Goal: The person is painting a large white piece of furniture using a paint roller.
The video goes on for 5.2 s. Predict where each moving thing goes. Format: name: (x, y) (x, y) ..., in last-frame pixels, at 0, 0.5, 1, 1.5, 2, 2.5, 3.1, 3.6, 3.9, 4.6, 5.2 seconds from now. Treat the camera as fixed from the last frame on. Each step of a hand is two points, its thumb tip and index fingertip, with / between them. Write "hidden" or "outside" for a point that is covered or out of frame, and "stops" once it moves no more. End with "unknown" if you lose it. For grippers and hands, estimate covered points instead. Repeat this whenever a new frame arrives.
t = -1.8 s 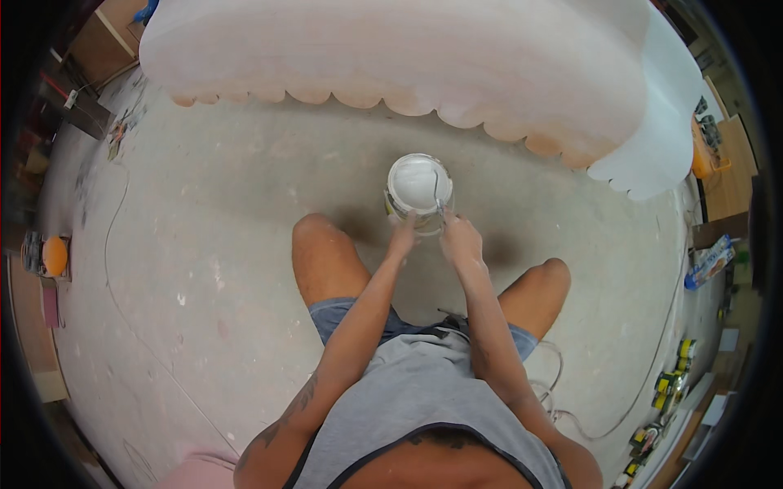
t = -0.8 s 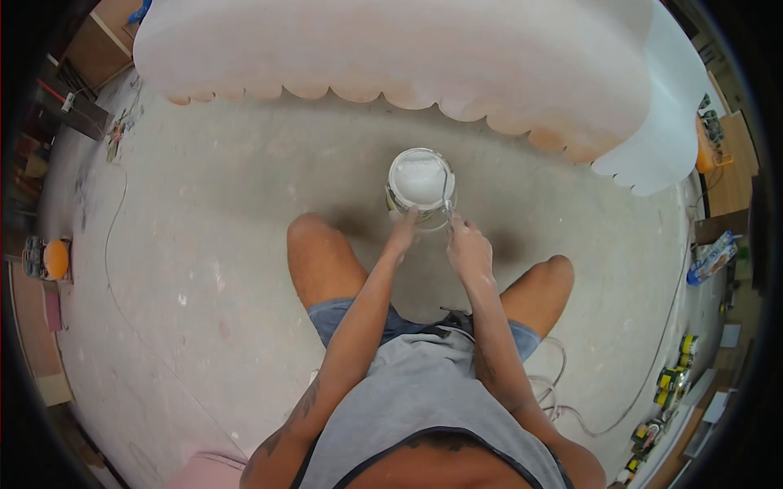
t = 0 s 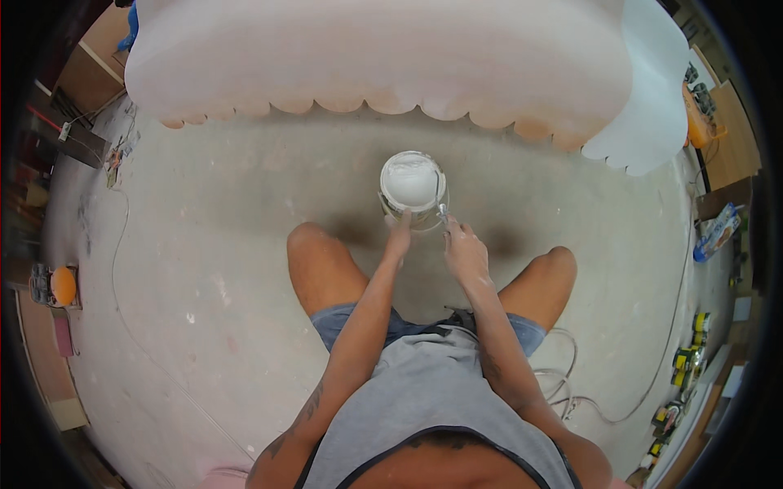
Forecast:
small paint roller with metal handle: (438, 198) (455, 211) (615, 122) (607, 127) (612, 50) (600, 7) (584, 48) (575, 111) (575, 49) (587, 129) (630, 22)
left hand: (405, 210)/(398, 214) (370, 209)/(366, 208) (380, 21)/(374, 17) outside outside outside outside outside outside outside outside
right hand: (445, 237)/(448, 219) (462, 273)/(464, 249) (606, 176)/(613, 158) (588, 175)/(601, 155) (617, 90)/(621, 74) (598, 51)/(605, 38) (580, 97)/(590, 72) (557, 166)/(576, 137) (565, 99)/(579, 75) (582, 192)/(598, 165) (628, 54)/(634, 44)

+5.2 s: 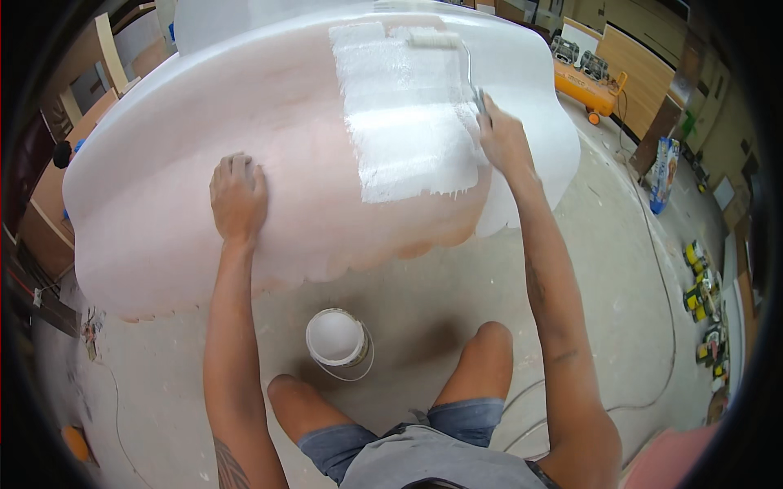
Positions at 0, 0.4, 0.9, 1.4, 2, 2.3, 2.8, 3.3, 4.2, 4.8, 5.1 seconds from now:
small paint roller with metal handle: (470, 76) (476, 107) (486, 267) (489, 193) (481, 271) (488, 219) (481, 279) (480, 121) (475, 70) (456, 43) (455, 93)
right hand: (479, 117)/(484, 97) (492, 150)/(495, 127) (487, 313)/(495, 292) (486, 255)/(493, 237) (474, 309)/(478, 310) (472, 267)/(476, 267) (473, 313)/(477, 315) (487, 156)/(497, 174) (493, 101)/(496, 119) (473, 79)/(477, 98) (473, 145)/(478, 154)

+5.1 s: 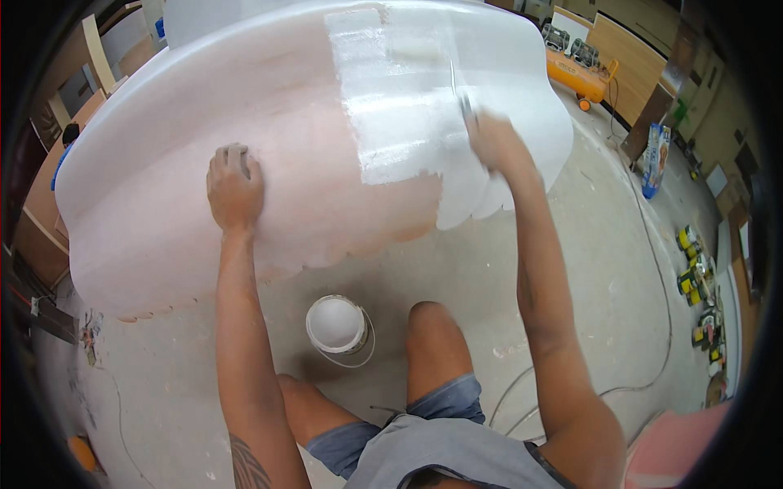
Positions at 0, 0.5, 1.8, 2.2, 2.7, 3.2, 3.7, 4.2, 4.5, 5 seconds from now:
small paint roller with metal handle: (454, 78) (422, 37) (386, 40) (395, 98) (423, 285) (408, 167) (427, 287) (421, 227) (422, 287) (420, 197)
right hand: (472, 128)/(477, 137) (432, 76)/(440, 86) (399, 81)/(402, 69) (419, 152)/(415, 119) (426, 332)/(436, 308) (415, 232)/(425, 203) (424, 326)/(431, 325) (410, 278)/(417, 278) (419, 325)/(425, 325) (409, 255)/(419, 257)

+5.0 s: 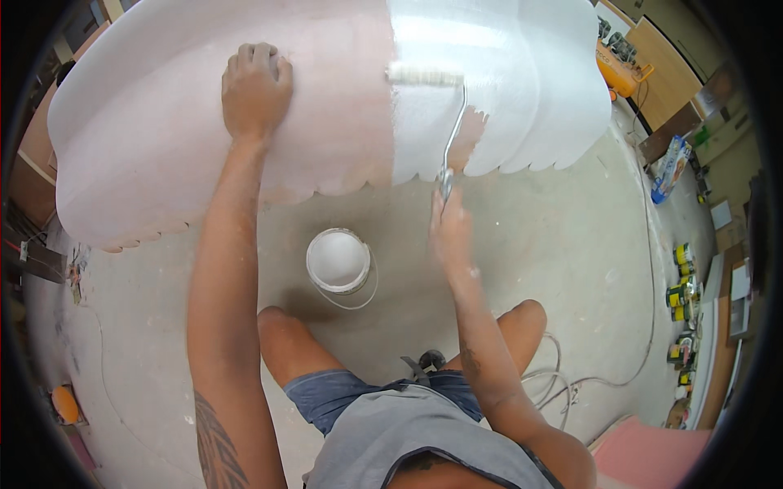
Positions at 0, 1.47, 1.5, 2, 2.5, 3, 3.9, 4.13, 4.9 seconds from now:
small paint roller with metal handle: (453, 134) (478, 127) (480, 108) outside (453, 218) (466, 173) (485, 115) (481, 174) (511, 97)
right hand: (433, 194)/(440, 198) (470, 191)/(472, 184) (473, 169)/(477, 163) (488, 18)/(490, 36) (450, 257)/(454, 258) (449, 222)/(454, 222) (473, 171)/(475, 174) (466, 212)/(468, 212) (506, 139)/(511, 146)

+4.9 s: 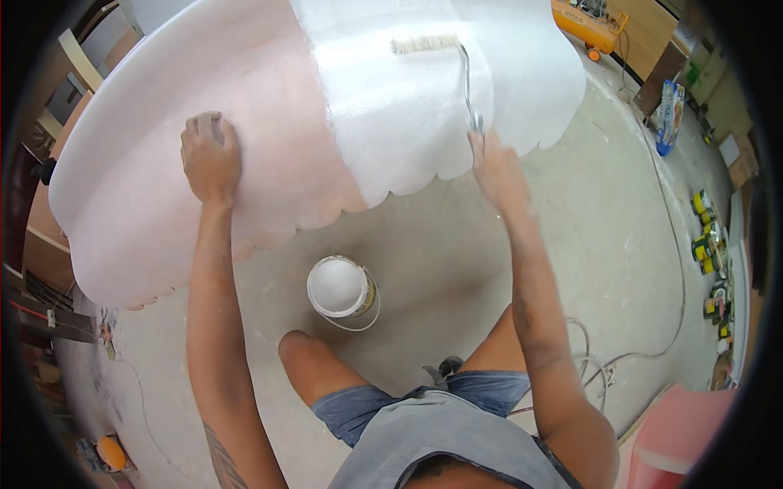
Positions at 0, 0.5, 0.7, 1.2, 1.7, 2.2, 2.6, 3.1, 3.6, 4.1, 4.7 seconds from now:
small paint roller with metal handle: (467, 88) outside (485, 103) (503, 169) outside (510, 134) (495, 208) (500, 162) (504, 186) (508, 188) (475, 175)
right hand: (471, 135)/(481, 140) (443, 21)/(455, 48) (487, 153)/(495, 167) (498, 217)/(501, 221) outside/(470, 14) (512, 185)/(515, 192) (496, 247)/(500, 250) (492, 201)/(494, 203) (500, 220)/(502, 224) (500, 219)/(501, 221) (461, 217)/(465, 217)

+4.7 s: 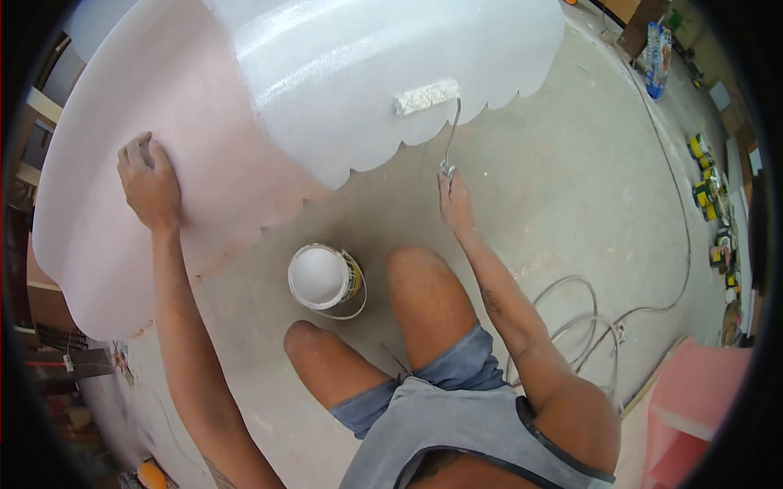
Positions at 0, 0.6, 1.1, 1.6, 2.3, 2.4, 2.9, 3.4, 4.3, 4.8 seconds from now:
small paint roller with metal handle: (450, 136) (420, 166) (420, 199) (422, 206) outside outside (492, 19) (494, 152) outside (475, 169)
right hand: (440, 183)/(446, 182) (416, 207)/(426, 207) (416, 234)/(425, 233) (429, 240)/(433, 236) outside/(504, 26) outside (504, 55)/(521, 78) (495, 192)/(500, 195) outside (477, 202)/(483, 205)

